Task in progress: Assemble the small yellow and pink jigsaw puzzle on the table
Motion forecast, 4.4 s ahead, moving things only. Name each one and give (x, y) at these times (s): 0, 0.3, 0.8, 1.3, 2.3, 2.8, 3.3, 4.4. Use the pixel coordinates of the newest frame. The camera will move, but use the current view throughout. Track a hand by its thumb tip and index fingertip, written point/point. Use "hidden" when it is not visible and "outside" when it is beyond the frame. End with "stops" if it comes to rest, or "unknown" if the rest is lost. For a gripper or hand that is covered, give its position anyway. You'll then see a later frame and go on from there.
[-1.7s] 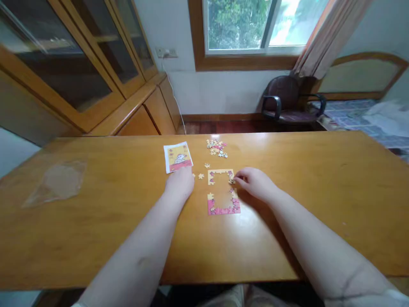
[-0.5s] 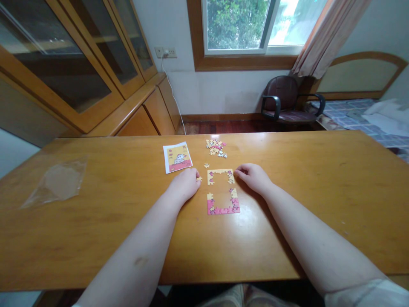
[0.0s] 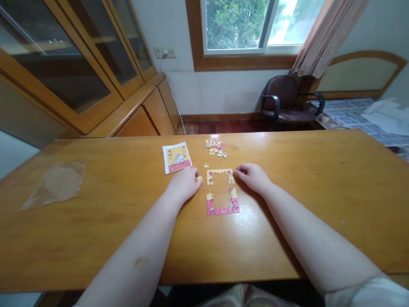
small yellow puzzle piece: (199, 178) (200, 182) (211, 179) (223, 182) (232, 184) (233, 185) stops
left hand: (200, 179)/(198, 177) (199, 183)/(199, 181) (213, 180)/(216, 179) (221, 182)/(220, 174) (225, 195)/(229, 189) (225, 197)/(231, 188) (225, 195)/(230, 188) (227, 203)/(234, 197)
right hand: (235, 171)/(236, 176) (235, 172)/(236, 176) (228, 180)/(226, 180) (225, 184)/(225, 181) (237, 187)/(236, 184) (236, 188)/(235, 185) (238, 187)/(237, 189) (235, 195)/(234, 188)

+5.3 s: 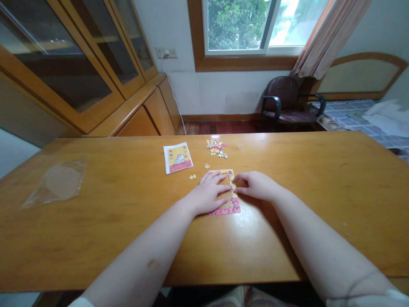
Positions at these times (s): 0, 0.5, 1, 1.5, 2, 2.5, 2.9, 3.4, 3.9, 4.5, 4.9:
small yellow puzzle piece: (207, 165) (207, 165) (207, 165) (201, 174) (202, 174) (201, 176) (201, 177) (200, 179) (201, 183) stops
left hand: (227, 201)/(233, 189) (226, 196)/(231, 187) (205, 175)/(205, 165) (201, 175)/(202, 173) (201, 176)/(203, 173) (203, 177)/(203, 173) (199, 177)/(199, 175) (198, 182)/(197, 179) (199, 185)/(201, 183) stops
right hand: (236, 190)/(234, 184) (235, 190)/(235, 189) (234, 181)/(235, 183) (233, 179)/(233, 182) (229, 187)/(227, 177) (230, 189)/(226, 177) stops

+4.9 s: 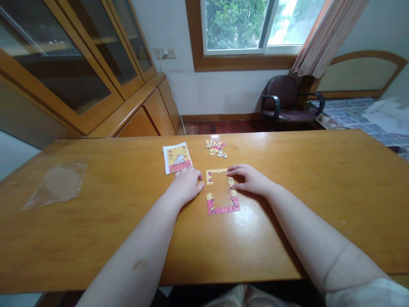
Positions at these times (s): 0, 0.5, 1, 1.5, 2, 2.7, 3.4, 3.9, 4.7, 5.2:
small yellow puzzle piece: (200, 182) (201, 185) (203, 180) (209, 181) (214, 186) (213, 190) (210, 184) stops
left hand: (202, 184)/(201, 181) (200, 185)/(200, 185) (203, 185)/(204, 183) (209, 182)/(212, 181) (214, 188)/(216, 182) (211, 193)/(214, 189) (210, 185)/(211, 183) stops

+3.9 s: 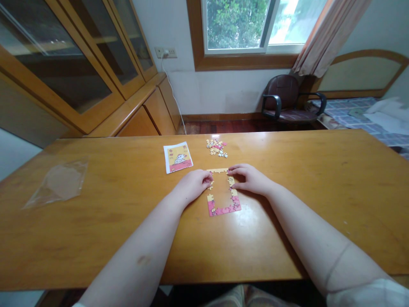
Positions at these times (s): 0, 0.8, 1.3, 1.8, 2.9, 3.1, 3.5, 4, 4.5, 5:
small yellow puzzle piece: hidden hidden hidden hidden hidden hidden hidden (193, 178) (195, 181) (206, 180)
left hand: (209, 185)/(212, 183) (210, 188)/(208, 185) (211, 187)/(210, 184) (212, 198)/(207, 191) (209, 190)/(210, 177) (209, 188)/(209, 179) (207, 185)/(207, 177) (192, 179)/(190, 177) (194, 182)/(191, 183) (199, 176)/(202, 178)
right hand: (232, 187)/(227, 176) (232, 187)/(227, 175) (232, 187)/(227, 175) (233, 185)/(228, 177) (234, 179)/(229, 174) stops

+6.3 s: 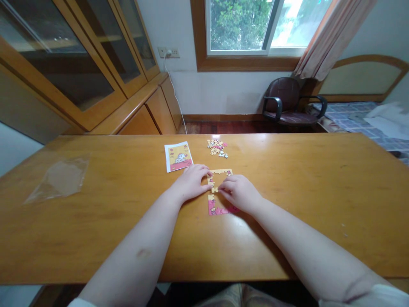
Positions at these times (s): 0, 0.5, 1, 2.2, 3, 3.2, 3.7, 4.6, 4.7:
left hand: (211, 186)/(212, 178) (210, 186)/(213, 185) (210, 189)/(214, 185) (209, 190)/(212, 186) (211, 194)/(215, 173) (211, 194)/(215, 173) (214, 217)/(221, 174) (207, 167)/(210, 166) (206, 165)/(208, 164)
right hand: (220, 190)/(219, 192) (215, 193)/(215, 194) (216, 191)/(215, 192) (216, 194)/(215, 196) (232, 173)/(229, 173) (232, 173)/(229, 173) (238, 213)/(224, 172) (239, 161)/(238, 160) (238, 158)/(238, 157)

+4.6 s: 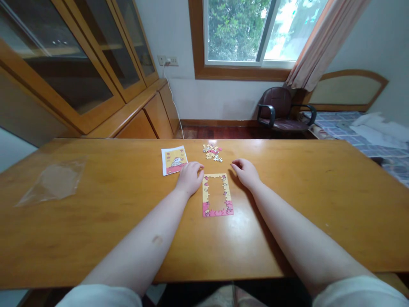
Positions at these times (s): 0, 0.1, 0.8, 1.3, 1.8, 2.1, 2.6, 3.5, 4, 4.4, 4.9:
left hand: (202, 171)/(204, 169) (201, 169)/(202, 168) (207, 154)/(210, 153) (218, 170)/(221, 160) (218, 168)/(221, 161) (214, 162)/(215, 163) (200, 158)/(206, 155) (201, 158)/(206, 154) (202, 158)/(208, 156) (208, 159)/(212, 154) (208, 157)/(208, 154)
right hand: (232, 165)/(232, 164) (232, 162)/(231, 161) (223, 146)/(220, 143) (225, 144)/(221, 148) (225, 144)/(221, 150) (227, 143)/(223, 151) (220, 154)/(215, 156) (223, 149)/(220, 151) (220, 155)/(215, 156) (219, 153)/(214, 149) (219, 151)/(217, 147)

